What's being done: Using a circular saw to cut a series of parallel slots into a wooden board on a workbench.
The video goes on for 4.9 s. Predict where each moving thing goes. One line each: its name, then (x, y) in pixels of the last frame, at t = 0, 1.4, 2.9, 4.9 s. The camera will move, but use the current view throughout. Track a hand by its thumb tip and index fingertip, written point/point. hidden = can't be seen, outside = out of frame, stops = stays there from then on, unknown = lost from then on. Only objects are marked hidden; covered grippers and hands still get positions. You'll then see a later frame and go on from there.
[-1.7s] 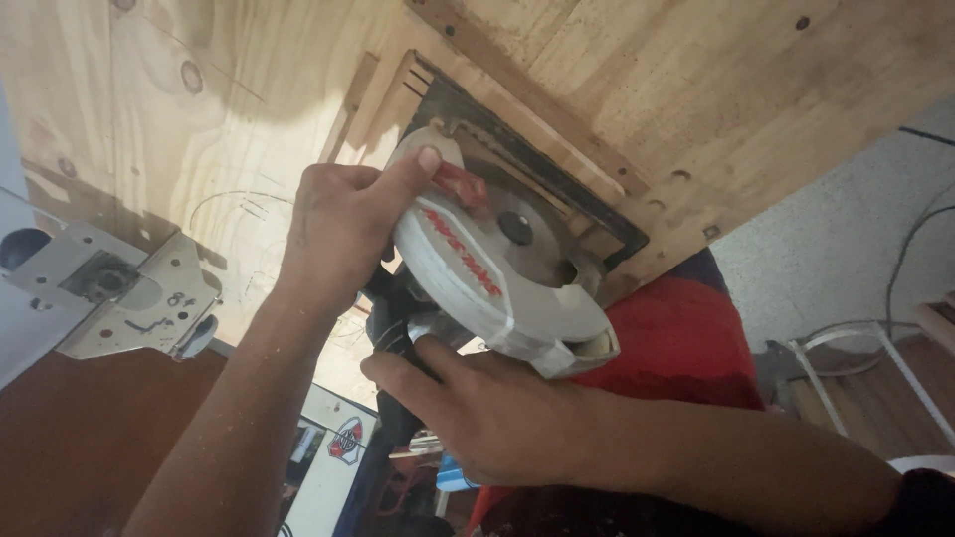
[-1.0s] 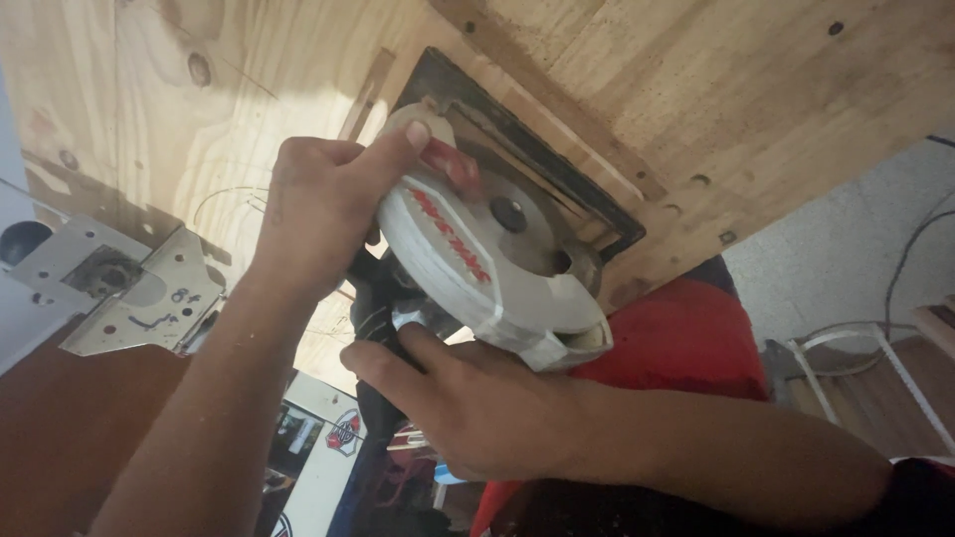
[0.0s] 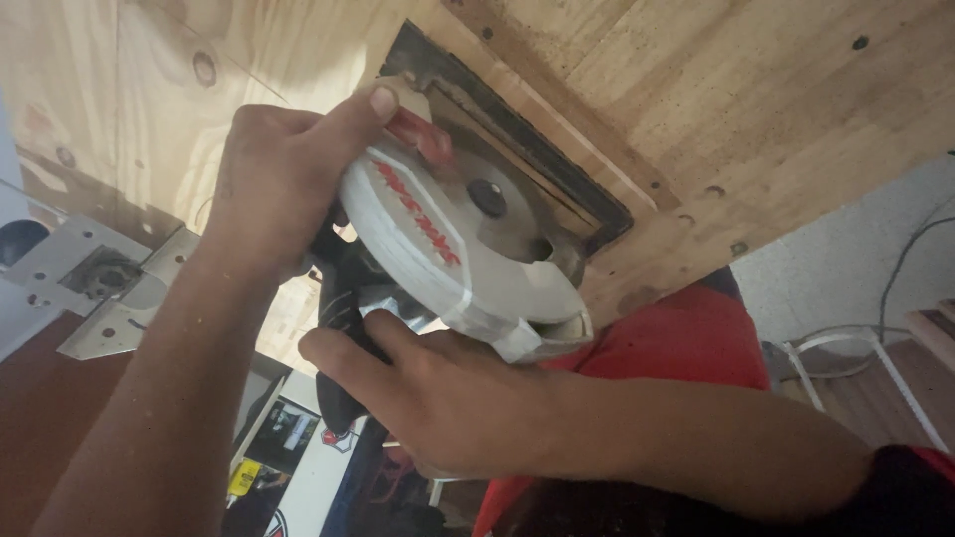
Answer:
black and silver circular saw: (437, 231) (390, 196) (384, 201) outside
left hand: (395, 86)/(432, 166) (333, 47)/(384, 133) (330, 50)/(379, 129) (601, 467)/(608, 496)
right hand: (402, 442)/(313, 351) (390, 426)/(265, 317) (352, 361)/(254, 293) outside

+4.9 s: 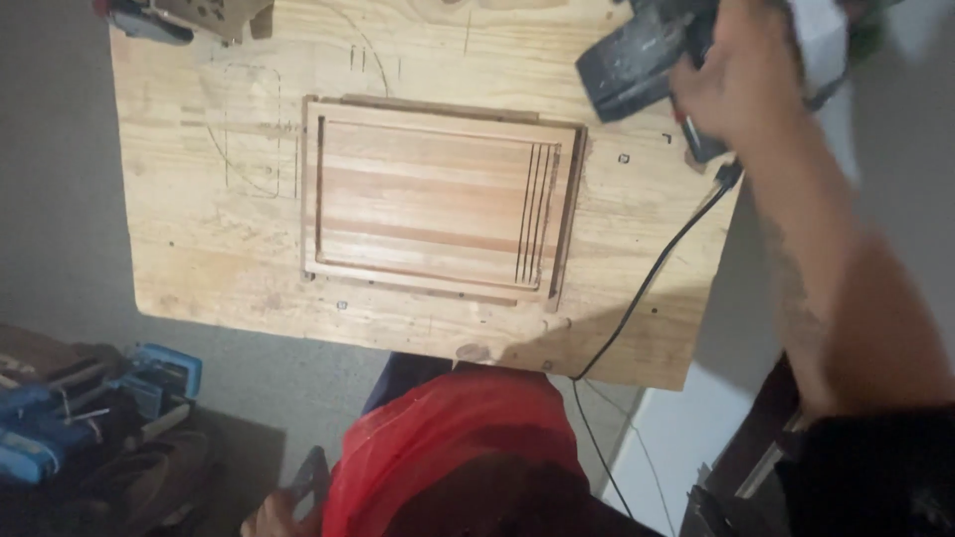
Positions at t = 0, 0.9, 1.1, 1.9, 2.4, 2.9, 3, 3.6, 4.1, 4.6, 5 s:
black and silver circular saw: (716, 52) (704, 35) (704, 35) (704, 35) (704, 35) (704, 35) (704, 35) (704, 35) (704, 35) (704, 20) outside
left hand: (317, 464)/(299, 494) (308, 457)/(289, 451) (305, 453)/(288, 446) (413, 490)/(390, 485) (450, 486)/(435, 480) (485, 471)/(471, 465) (490, 485)/(477, 483) (627, 504)/(612, 502) (617, 464)/(603, 464) (681, 462)/(669, 467) (758, 444)/(754, 443)
right hand: (688, 54)/(709, 26) (629, 451)/(640, 434) (611, 486)/(616, 468) (655, 420)/(653, 415) (700, 409)/(696, 390) (752, 435)/(750, 412) (766, 436)/(761, 407) (797, 277)/(783, 269) (779, 270)/(769, 252) (720, 134)/(738, 37) (680, 47)/outside

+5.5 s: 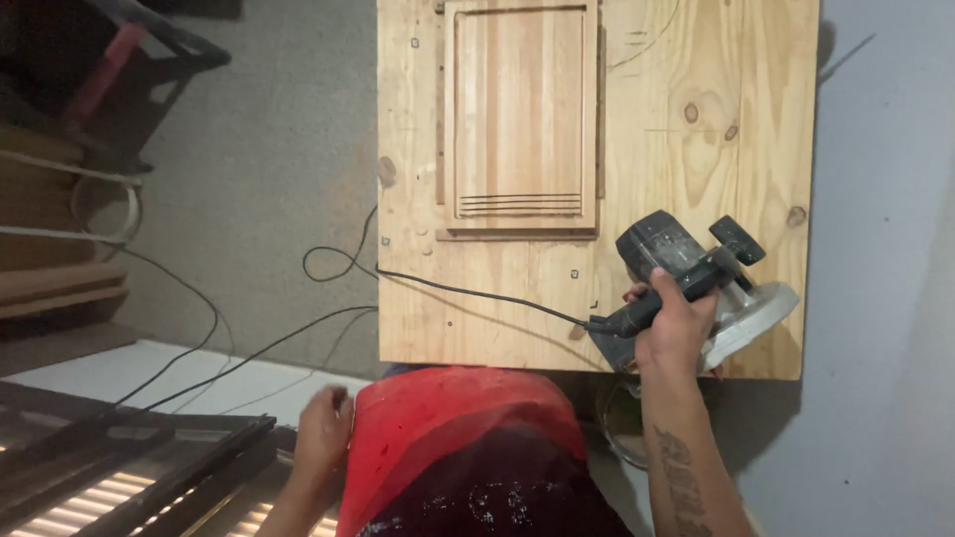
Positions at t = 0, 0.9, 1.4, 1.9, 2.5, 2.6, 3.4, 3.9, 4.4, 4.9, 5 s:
black and silver circular saw: (697, 286) (702, 293) (701, 292) (701, 290) (704, 295) (708, 294) (715, 306) (703, 306) (691, 323) (693, 308) (687, 310)
black power cord: (433, 285) (433, 285) (433, 285) (433, 285) (422, 354) (407, 354) (373, 341) (368, 317) (370, 277) (374, 245) (371, 239)
left hand: (353, 400)/(347, 392) (503, 230)/(505, 213) (503, 234)/(501, 232) (502, 240)/(505, 219) (383, 358)/(386, 357) (361, 357)/(359, 360) (267, 326)/(265, 328) (234, 301)/(222, 308) (272, 212)/(256, 220) (266, 168)/(245, 171) (259, 158)/(234, 167)
right hand: (656, 269)/(690, 260) (660, 254)/(688, 251) (663, 257)/(690, 251) (665, 262)/(693, 254) (668, 270)/(692, 269) (670, 271)/(693, 272) (670, 276)/(683, 270) (679, 262)/(685, 269) (674, 275)/(684, 283) (663, 269)/(681, 268) (665, 265)/(684, 270)

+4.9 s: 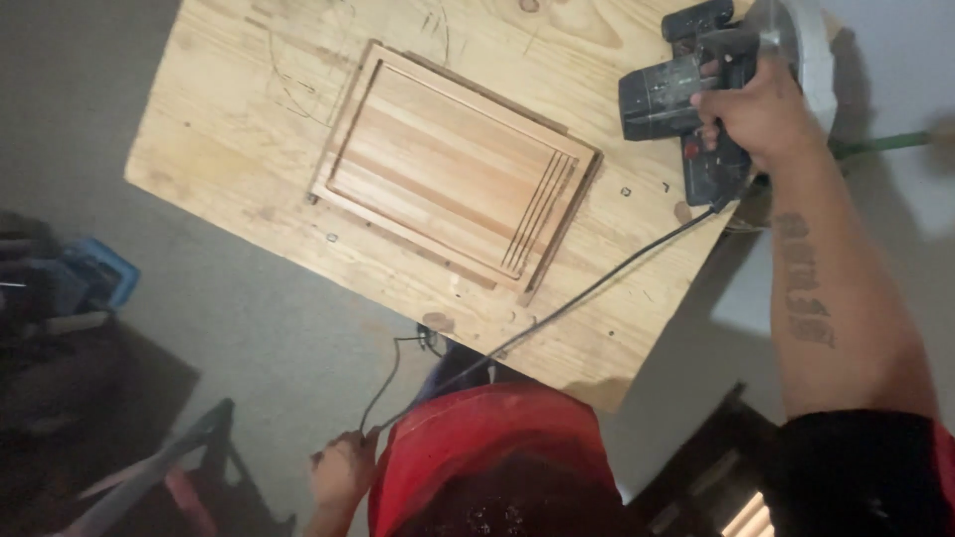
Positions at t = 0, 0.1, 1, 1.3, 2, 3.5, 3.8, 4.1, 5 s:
black and silver circular saw: (724, 92) (726, 98) (552, 314) (428, 287) (462, 296) (481, 261) (481, 255) (482, 259) (481, 264)
black power cord: (477, 365) (472, 366) (305, 350) (354, 361) (505, 395) stops
left hand: (374, 434)/(365, 454) (366, 437)/(361, 464) (274, 342)/(276, 335) (355, 323)/(372, 307) (512, 312)/(489, 219) (529, 219)/(481, 202) (528, 213)/(482, 199) (527, 216)/(480, 200) (525, 226)/(477, 207)
right hand: (701, 106)/(710, 87) (698, 102)/(714, 85) (551, 318)/(564, 311) (421, 311)/(438, 311) (384, 250)/(414, 254) (417, 212)/(445, 227) (417, 214)/(443, 227) (426, 218)/(447, 230) (414, 234)/(459, 211)

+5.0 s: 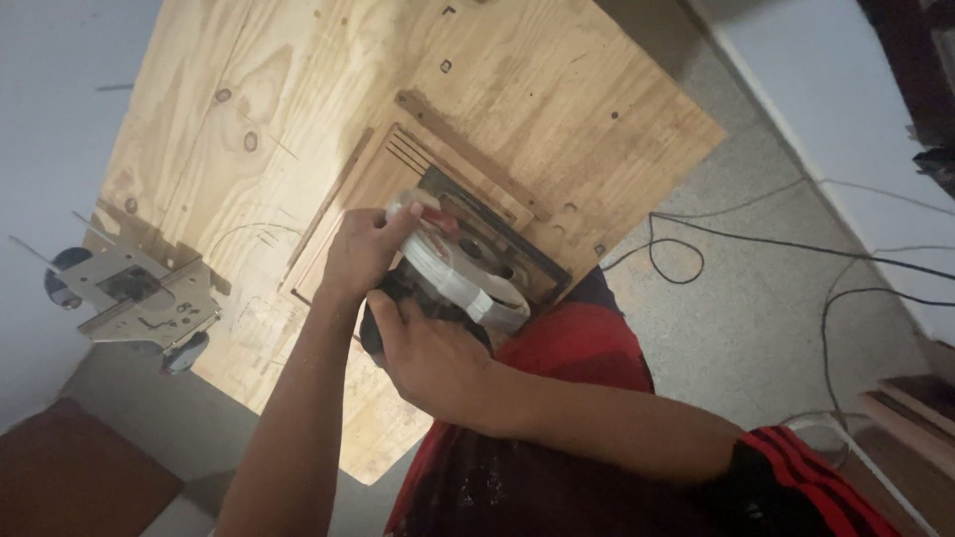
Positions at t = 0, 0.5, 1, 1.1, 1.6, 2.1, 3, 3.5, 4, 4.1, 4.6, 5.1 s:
black and silver circular saw: (451, 272) (453, 270) (452, 268) (450, 267) (446, 260) (441, 255) (428, 242) (409, 227) (392, 215) (388, 213) (378, 205) (367, 198)
left hand: (425, 211)/(405, 247) (428, 212)/(407, 245) (423, 209)/(401, 246) (420, 207)/(398, 244) (416, 201)/(394, 239) (413, 198)/(393, 240) (396, 184)/(373, 229) (375, 172)/(352, 216) (357, 156)/(332, 202) (355, 153)/(329, 201) (342, 143)/(324, 190) (332, 136)/(318, 184)
right hand: (386, 349)/(377, 296) (408, 347)/(382, 304) (412, 350)/(376, 306) (411, 348)/(374, 304) (408, 344)/(367, 298) (404, 338)/(364, 296) (392, 331)/(340, 287) (372, 321)/(319, 274) (347, 304)/(294, 255) (344, 300)/(293, 255) (333, 288)/(278, 246) (322, 282)/(266, 236)

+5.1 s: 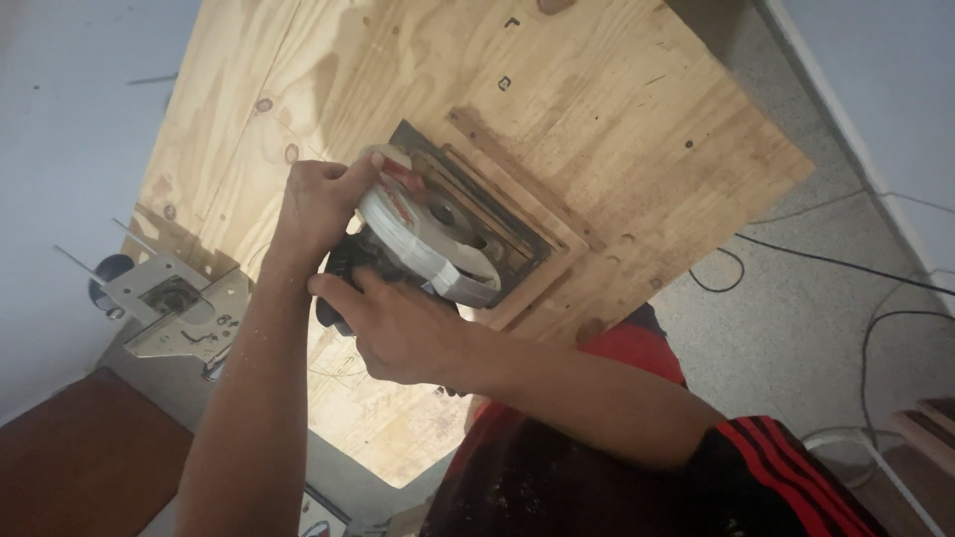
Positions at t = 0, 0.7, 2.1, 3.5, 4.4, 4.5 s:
black and silver circular saw: (416, 233) (410, 227) (495, 327) (501, 318) (496, 306) (495, 303)
left hand: (379, 163)/(362, 209) (373, 145)/(354, 197) (465, 245)/(468, 297) (465, 245)/(429, 287) (459, 237)/(423, 280) (457, 235)/(423, 279)
right hand: (372, 329)/(317, 283) (363, 325)/(308, 276) (440, 419)/(393, 373) (455, 411)/(416, 370) (453, 402)/(406, 362) (451, 400)/(404, 359)

